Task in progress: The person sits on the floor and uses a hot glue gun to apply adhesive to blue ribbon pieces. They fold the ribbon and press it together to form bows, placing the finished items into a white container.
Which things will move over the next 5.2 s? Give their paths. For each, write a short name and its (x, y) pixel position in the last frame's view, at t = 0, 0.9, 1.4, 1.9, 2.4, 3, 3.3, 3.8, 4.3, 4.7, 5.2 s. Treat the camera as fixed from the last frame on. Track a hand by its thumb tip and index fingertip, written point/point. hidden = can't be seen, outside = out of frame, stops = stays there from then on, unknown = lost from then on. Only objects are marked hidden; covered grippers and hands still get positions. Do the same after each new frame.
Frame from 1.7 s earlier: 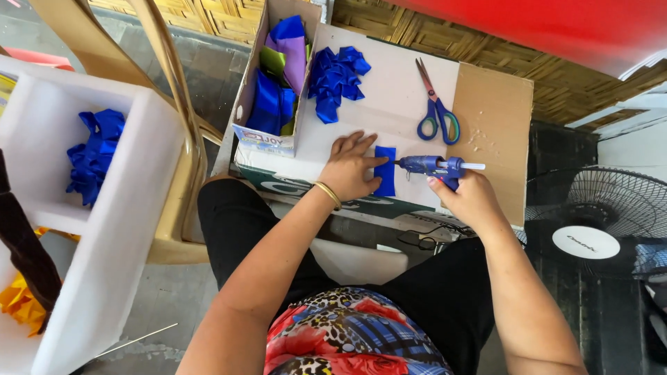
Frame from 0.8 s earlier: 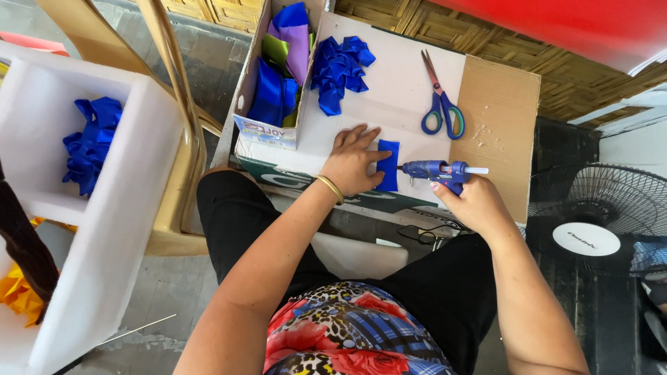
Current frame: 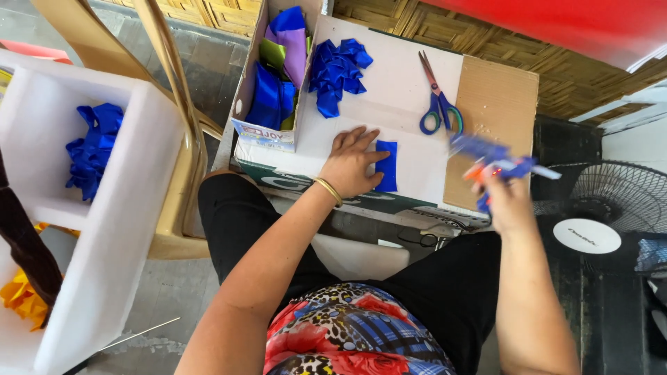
blue hot glue gun: (498, 159) (518, 138) (516, 140) (515, 138) (517, 138) (515, 138) (514, 138) (493, 136) stops
blue satin ribbon piece: (387, 166) (386, 165) (387, 166) (387, 164) (385, 165) (385, 165) (385, 165) (388, 166) (390, 166) (364, 177) (315, 192)
left hand: (380, 176)/(388, 155) (374, 178)/(382, 170) (372, 178)/(383, 172) (370, 177)/(382, 171) (368, 177)/(380, 171) (368, 176)/(381, 170) (368, 175)/(381, 170) (375, 174)/(385, 169) (385, 171)/(388, 170) (363, 185)/(362, 181) (310, 206)/(315, 197)
right hand: (484, 165)/(479, 181) (494, 139)/(502, 157) (495, 141)/(505, 151) (494, 141)/(506, 148) (495, 142)/(505, 148) (494, 143)/(503, 148) (493, 143)/(504, 147) (583, 205)/(603, 189) (483, 216)/(489, 218) (483, 209)/(488, 213) (472, 207)/(464, 213)

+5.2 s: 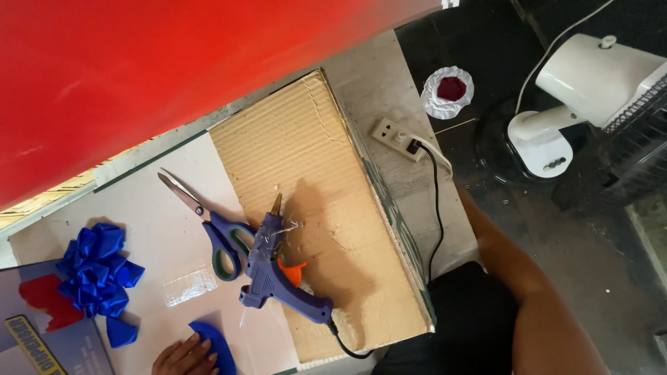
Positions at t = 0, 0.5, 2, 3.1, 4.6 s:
blue satin ribbon piece: (216, 346) (206, 355) (207, 343) (207, 346) (204, 353)
left hand: (216, 366)/(218, 352) (204, 364)/(205, 361) (206, 358)/(207, 350) (206, 361)/(206, 352) (207, 371)/(208, 359)
right hand: (448, 185)/(446, 194) (456, 204)/(465, 192) outside outside (479, 269)/(483, 252)

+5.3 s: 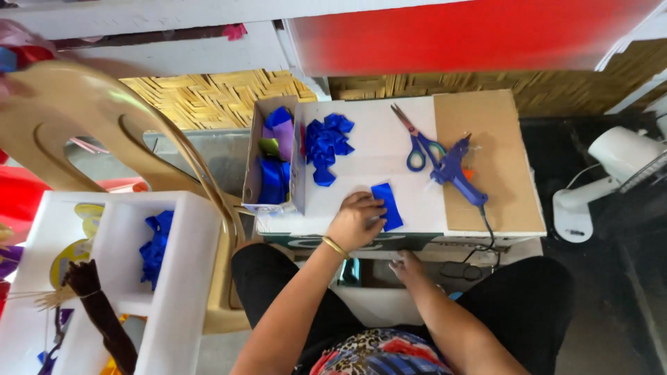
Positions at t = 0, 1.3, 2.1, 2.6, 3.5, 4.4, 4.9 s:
right hand: (399, 248)/(405, 251) (403, 227)/(403, 223) (400, 229)/(398, 224) (416, 218)/(409, 204) (404, 200)/(402, 201) (404, 203)/(395, 203) (402, 238)/(395, 221)

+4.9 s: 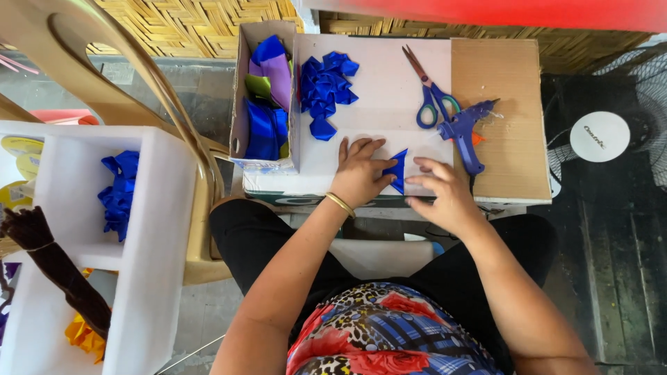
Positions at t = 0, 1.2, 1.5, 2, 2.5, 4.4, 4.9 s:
right hand: (411, 201)/(406, 183) (400, 186)/(399, 181) (412, 182)/(406, 170) (405, 160)/(406, 154) (406, 172)/(405, 172) unknown

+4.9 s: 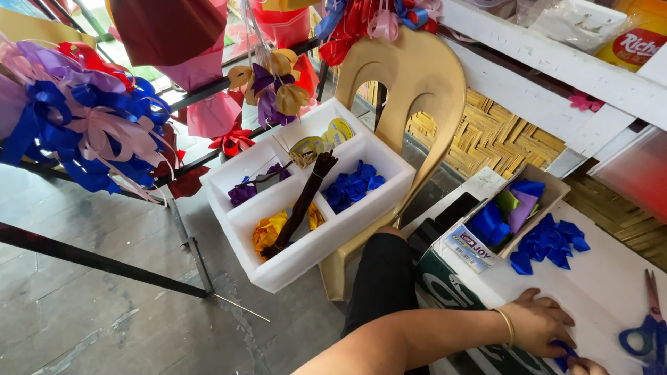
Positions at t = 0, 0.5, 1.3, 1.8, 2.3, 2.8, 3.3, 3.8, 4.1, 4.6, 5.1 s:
blue satin ribbon piece: (564, 355) (565, 357) (572, 351) outside outside outside (556, 352) (532, 260) hidden hidden hidden
blue satin ribbon piece: hidden hidden hidden hidden hidden hidden hidden hidden hidden (539, 213) (558, 342)
left hand: (564, 357)/(574, 349) (567, 357)/(575, 349) (570, 343)/(571, 337) outside outside outside/(609, 367) (546, 312)/(542, 324) (502, 226)/(500, 218) (486, 220)/(481, 223) (523, 225)/(516, 226) (543, 337)/(555, 345)

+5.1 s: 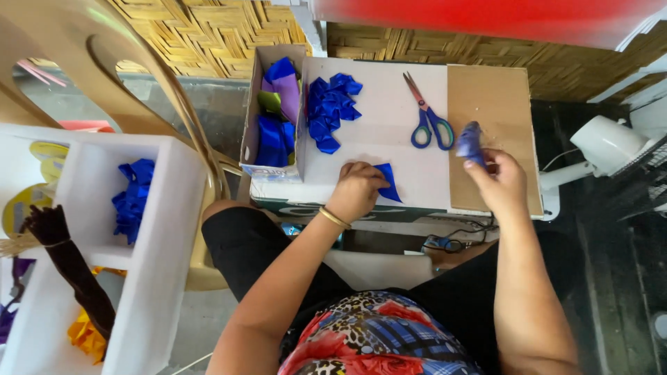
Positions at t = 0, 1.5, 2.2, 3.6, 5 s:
blue hot glue gun: (472, 146) (437, 178) (437, 189) (512, 148) (512, 148)
right hand: (468, 164)/(480, 152) (424, 191)/(442, 191) (427, 204)/(443, 201) (489, 189)/(523, 171) (393, 222)/(397, 195)

